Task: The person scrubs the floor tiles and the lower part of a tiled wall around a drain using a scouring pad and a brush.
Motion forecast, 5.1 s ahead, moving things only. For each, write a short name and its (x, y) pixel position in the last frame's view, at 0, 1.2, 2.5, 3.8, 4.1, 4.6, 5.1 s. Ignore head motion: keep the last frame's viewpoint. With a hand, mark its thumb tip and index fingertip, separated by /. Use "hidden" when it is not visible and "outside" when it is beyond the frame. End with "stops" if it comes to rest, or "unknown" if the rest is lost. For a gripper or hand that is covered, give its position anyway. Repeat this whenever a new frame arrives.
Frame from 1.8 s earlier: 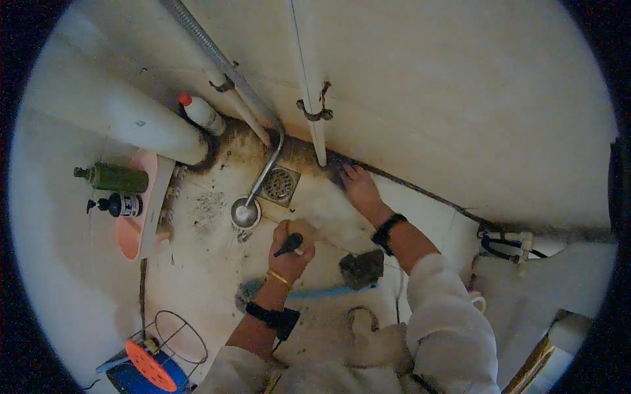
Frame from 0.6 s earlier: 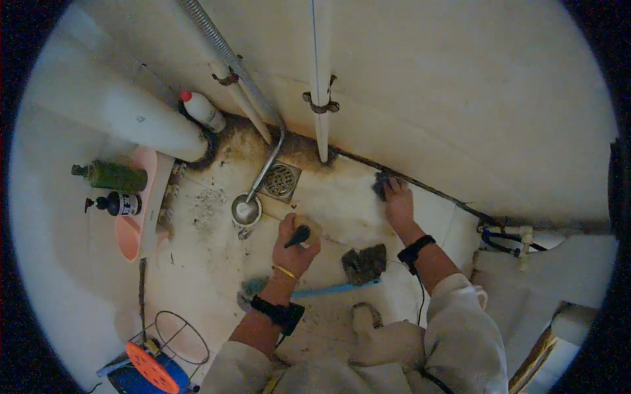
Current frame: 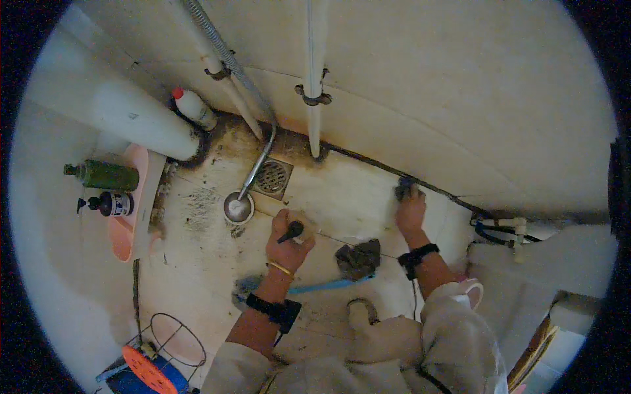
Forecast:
steel wool scouring pad: (405, 187) (436, 196) (475, 123) (424, 151) outside (359, 112) (483, 176)
amber bottle with black pump: (299, 230) (277, 227) (345, 226) (364, 235) stops
left hand: (309, 236)/(288, 210) (300, 227)/(281, 205) (352, 237)/(345, 207) (234, 282)/(206, 240) (258, 283)/(244, 247) (264, 284)/(253, 252) (260, 290)/(259, 263)
right hand: (393, 196)/(394, 181) (436, 204)/(441, 200) (463, 133)/(474, 116) (431, 135)/(421, 119) (433, 15)/outside (377, 127)/(376, 106) (476, 182)/(491, 169)

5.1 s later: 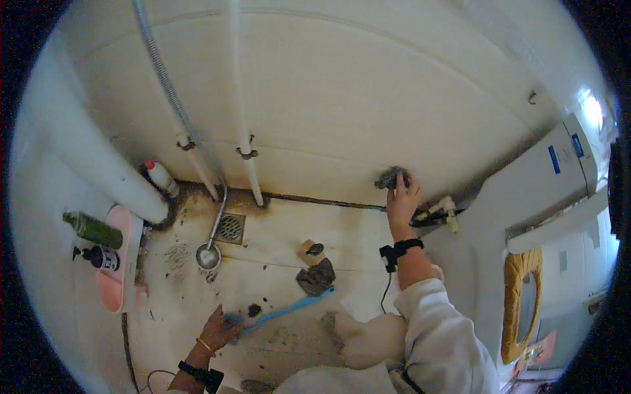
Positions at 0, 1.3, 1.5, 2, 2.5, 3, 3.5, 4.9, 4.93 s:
steel wool scouring pad: (391, 178) (354, 276) (346, 292) (346, 292) (346, 292) (346, 292) (339, 292) (327, 56) (318, 57)
pink tub with white lid: (437, 273) (437, 273) (437, 273) (405, 252) (392, 222) stops
left hand: (241, 330)/(235, 307) (237, 337)/(232, 311) (237, 338)/(233, 312) (242, 337)/(234, 310) (246, 339)/(237, 313) (249, 338)/(236, 311) (248, 329)/(236, 303) (225, 98)/(210, 76) (227, 96)/(213, 76)
right hand: (392, 187)/(399, 171) (356, 277)/(359, 273) (379, 274)/(386, 268) (392, 268)/(406, 253) (351, 249)/(358, 220) (326, 278)/(327, 246) (340, 294)/(341, 277) (333, 74)/(332, 45) (333, 79)/(328, 50)

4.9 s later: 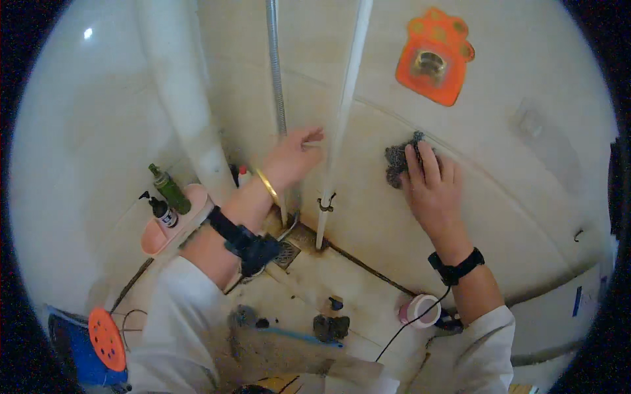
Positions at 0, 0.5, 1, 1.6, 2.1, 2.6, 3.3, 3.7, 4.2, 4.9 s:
steel wool scouring pad: (402, 162) (346, 125) (345, 142) (349, 123) (343, 139) (367, 185) (291, 277) (287, 280) (313, 279) (312, 251)
left hand: (327, 157)/(323, 133) (325, 171)/(325, 148) (329, 186)/(333, 159) (324, 190)/(327, 163) (323, 191)/(328, 164) (322, 194)/(327, 175) (310, 196)/(314, 182) (314, 228)/(316, 220) (311, 243)/(313, 239) (307, 242)/(308, 239)
right hand: (413, 178)/(416, 153) (383, 152)/(373, 124) (387, 169)/(368, 148) (396, 146)/(386, 123) (382, 161)/(368, 138) (393, 198)/(386, 181) (370, 228)/(370, 212) (311, 304)/(315, 290) (318, 293)/(325, 286) (313, 269)/(315, 262)

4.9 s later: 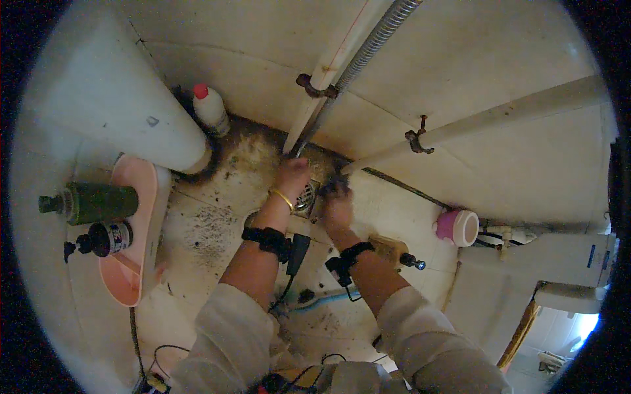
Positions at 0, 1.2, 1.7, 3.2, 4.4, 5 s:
steel wool scouring pad: (335, 185) (327, 171) (322, 160) (342, 172) (334, 170) (349, 183)
left hand: (308, 166)/(307, 160) (308, 175)/(306, 168) (308, 171)/(308, 165) (326, 177)/(319, 168) (313, 169)/(313, 168) (332, 184)/(329, 184)
right hand: (328, 201)/(327, 190) (310, 191)/(313, 172) (315, 179)/(316, 159) (352, 175)/(356, 174) (349, 174)/(357, 173) (350, 191)/(355, 190)

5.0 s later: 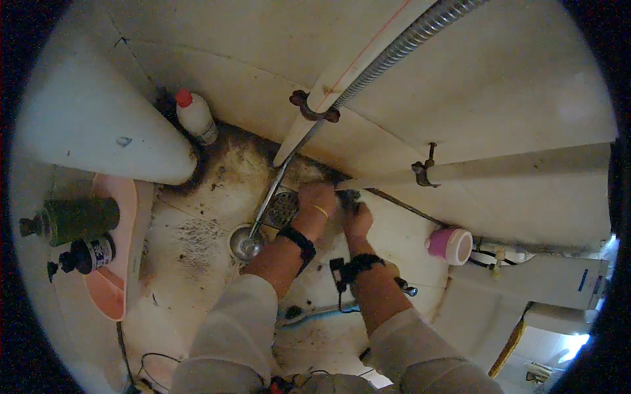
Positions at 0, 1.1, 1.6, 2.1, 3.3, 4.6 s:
steel wool scouring pad: (347, 198) (349, 193) (350, 182) (350, 184) (345, 179) (342, 169)
left hand: (328, 194)/(325, 194) (315, 181)/(310, 172) (335, 177)/(340, 166) (348, 173)/(341, 168) (341, 168)/(332, 165) (337, 187)/(334, 175)
right hand: (347, 204)/(352, 202) (360, 205)/(367, 200) (360, 182)/(364, 176) (356, 185)/(359, 183) (351, 189)/(353, 182) (411, 217)/(408, 199)

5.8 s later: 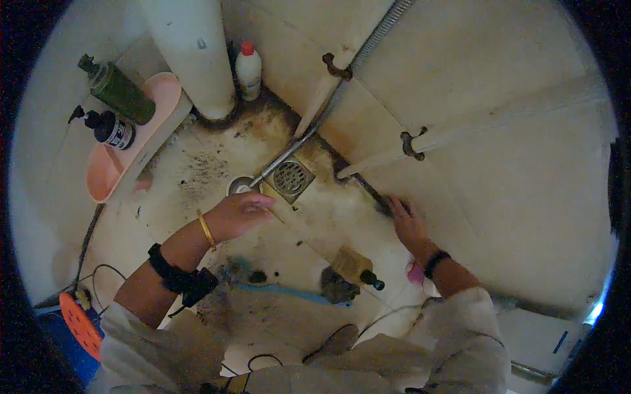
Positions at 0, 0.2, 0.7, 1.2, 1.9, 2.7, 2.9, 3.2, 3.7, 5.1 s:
steel wool scouring pad: (385, 206) (381, 193) (370, 180) (370, 173) (358, 187) (383, 206) (369, 195) (346, 145) (350, 158) (355, 158)
left hand: (267, 217)/(271, 201) (281, 219)/(285, 204) (293, 235)/(296, 221) (300, 239)/(304, 224) (298, 241)/(298, 227) (362, 215)/(358, 221) (381, 217)/(377, 193) (343, 147)/(332, 128) (356, 161)/(342, 158) (361, 153)/(353, 153)
right hand: (390, 218)/(382, 201) (391, 205)/(384, 186) (384, 195)/(378, 174) (379, 189)/(374, 169) (364, 199)/(360, 181) (397, 222)/(394, 198) (379, 221)/(380, 195) (540, 202)/(545, 182) (562, 201)/(580, 180) (565, 212)/(582, 191)

